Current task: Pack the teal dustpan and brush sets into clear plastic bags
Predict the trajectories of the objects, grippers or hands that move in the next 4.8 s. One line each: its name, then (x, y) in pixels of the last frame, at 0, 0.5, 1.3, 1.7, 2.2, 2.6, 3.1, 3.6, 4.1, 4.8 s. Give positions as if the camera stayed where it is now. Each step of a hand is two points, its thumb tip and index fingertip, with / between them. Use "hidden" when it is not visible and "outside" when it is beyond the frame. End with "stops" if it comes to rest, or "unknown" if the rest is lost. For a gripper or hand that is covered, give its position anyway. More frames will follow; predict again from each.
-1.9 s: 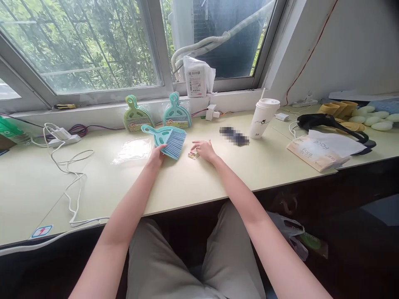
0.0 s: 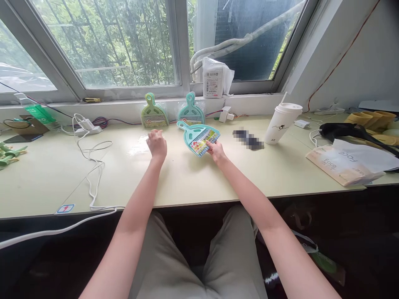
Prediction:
teal dustpan and brush set: (200, 138) (197, 144) (197, 142) (198, 137) (200, 133) (197, 130) (197, 133) (200, 131) (202, 131) (197, 136)
clear plastic bag: (142, 145) (165, 142) (173, 132) (173, 124) (186, 128) (183, 121) (187, 128) (190, 125) (197, 127) (193, 131)
left hand: (165, 138)/(163, 134) (168, 148)/(171, 141) (180, 142)/(184, 138) (170, 134)/(157, 132) (193, 143)/(193, 137) (187, 146)/(189, 134) (195, 146)/(193, 137) (197, 145)/(195, 136) (189, 137)/(181, 131) (196, 146)/(197, 137)

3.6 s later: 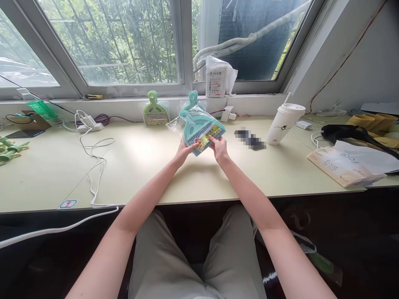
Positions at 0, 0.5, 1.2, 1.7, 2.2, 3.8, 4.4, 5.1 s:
teal dustpan and brush set: (202, 130) (204, 130) (199, 135) (202, 127) (206, 128) (188, 133) (193, 137) (177, 125)
colorful paper label: (208, 138) (210, 136) (204, 140) (209, 135) (210, 134) (189, 138) (196, 144) (179, 133)
clear plastic bag: (193, 124) (200, 125) (196, 129) (199, 124) (204, 126) (187, 132) (193, 136) (176, 124)
left hand: (199, 143)/(197, 134) (192, 136)/(183, 129) (198, 145)/(199, 136) (207, 150)/(209, 142) (203, 141)/(204, 139) (180, 139)/(183, 135) (188, 150)/(191, 144) (168, 137)/(167, 137)
right hand: (208, 135)/(211, 134) (209, 134)/(212, 134) (201, 138)/(205, 138) (210, 135)/(212, 134) (212, 133)/(213, 132) (209, 141)/(201, 137) (210, 138)/(209, 139) (190, 133)/(192, 132)

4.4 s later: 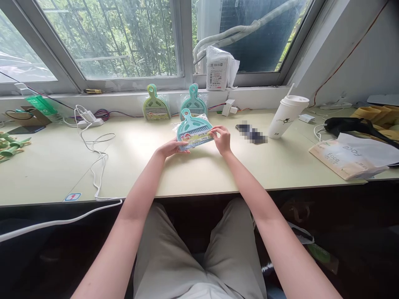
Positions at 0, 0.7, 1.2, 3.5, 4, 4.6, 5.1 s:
teal dustpan and brush set: (194, 131) (176, 119) (152, 110) stops
colorful paper label: (196, 138) (179, 128) (155, 117) stops
clear plastic bag: (194, 130) (176, 118) (152, 109) (154, 106) stops
teal dustpan: (195, 105) (195, 105) (195, 105) (195, 105) (195, 105) (190, 108) (178, 127)
teal hand brush: (195, 105) (195, 105) (195, 105) (195, 105) (195, 105) (192, 110) (179, 128)
colorful paper label: hidden (194, 117) (194, 117) (194, 117) (194, 117) (191, 117) (179, 136)
clear plastic bag: (195, 104) (195, 104) (195, 104) (195, 104) (195, 104) (190, 107) (178, 128)
left hand: (188, 144)/(191, 138) (168, 131)/(168, 131) (146, 120)/(145, 120) (161, 137)/(165, 136) (164, 137)/(166, 138) (159, 134)/(161, 134) (164, 126)/(173, 129)
right hand: (211, 132)/(210, 134) (191, 127)/(192, 126) (169, 119)/(168, 111) unknown

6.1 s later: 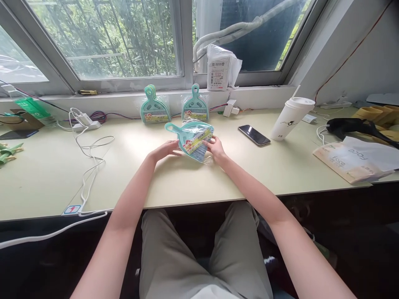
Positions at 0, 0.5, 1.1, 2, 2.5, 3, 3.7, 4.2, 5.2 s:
teal dustpan: (196, 139) (206, 136) (190, 141) (187, 146) (185, 145) (187, 143) (185, 151) (198, 154) (205, 153)
teal hand brush: (196, 139) (206, 136) (190, 142) (186, 148) (184, 149) (187, 141) (216, 154) (204, 153) (207, 155)
colorful paper label: (198, 141) (208, 136) (197, 144) (229, 136) stops
clear plastic bag: (194, 140) (170, 139) (142, 138) stops
right hand: (202, 141)/(208, 137) (211, 139)/(215, 135) (201, 145)/(199, 147) unknown

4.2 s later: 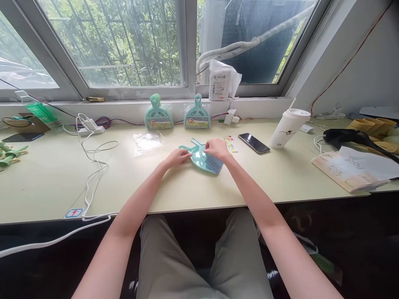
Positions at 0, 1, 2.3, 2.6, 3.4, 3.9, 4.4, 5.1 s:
teal dustpan: (201, 160) (207, 160) (183, 143) (183, 144) (188, 142) (190, 141) (189, 145) (191, 146)
teal hand brush: (206, 159) (209, 162) (184, 145) (184, 145) (188, 142) (190, 141) (189, 145) (191, 146)
colorful paper label: (231, 145) (231, 145) (209, 148) (207, 147) (193, 148) (195, 144) (195, 147) (197, 148)
clear plastic bag: (148, 143) (148, 143) (148, 143) (148, 143) (148, 143) (148, 143) (155, 143) (164, 134)
left hand: (191, 156)/(187, 161) (185, 152)/(192, 149) (178, 144)/(176, 141) (179, 144)/(177, 141) (185, 149)/(183, 140) (181, 142)/(183, 139) (168, 150)/(172, 150) (167, 149)/(171, 139)
right hand: (206, 151)/(207, 150) (200, 156)/(200, 154) (207, 150)/(203, 146) (209, 148)/(204, 144) (189, 151)/(186, 145) (196, 145)/(196, 144) (196, 149)/(195, 146) (198, 149)/(197, 146)

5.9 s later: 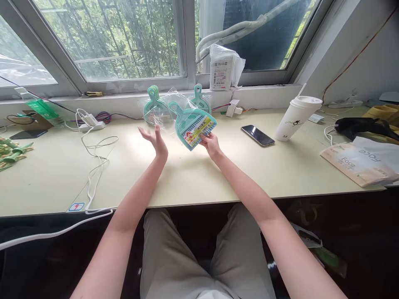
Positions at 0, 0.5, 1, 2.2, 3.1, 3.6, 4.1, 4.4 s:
teal dustpan: (194, 126) (192, 124) (190, 123) (195, 122) (199, 121) (198, 119) (199, 122) (197, 124)
clear plastic bag: (170, 112) (178, 116) (179, 117) (188, 113) (195, 115) (195, 115) (195, 120) (191, 121)
left hand: (161, 125)/(148, 119) (184, 131)/(189, 127) (186, 134)/(175, 122) (190, 138)/(178, 122) (185, 136)/(185, 137) (193, 141)/(191, 142) (194, 137)/(193, 130) (192, 136)/(192, 131)
right hand: (199, 133)/(201, 132) (197, 133)/(199, 131) (197, 137)/(198, 134) (205, 125)/(200, 129) (201, 131)/(204, 131) stops

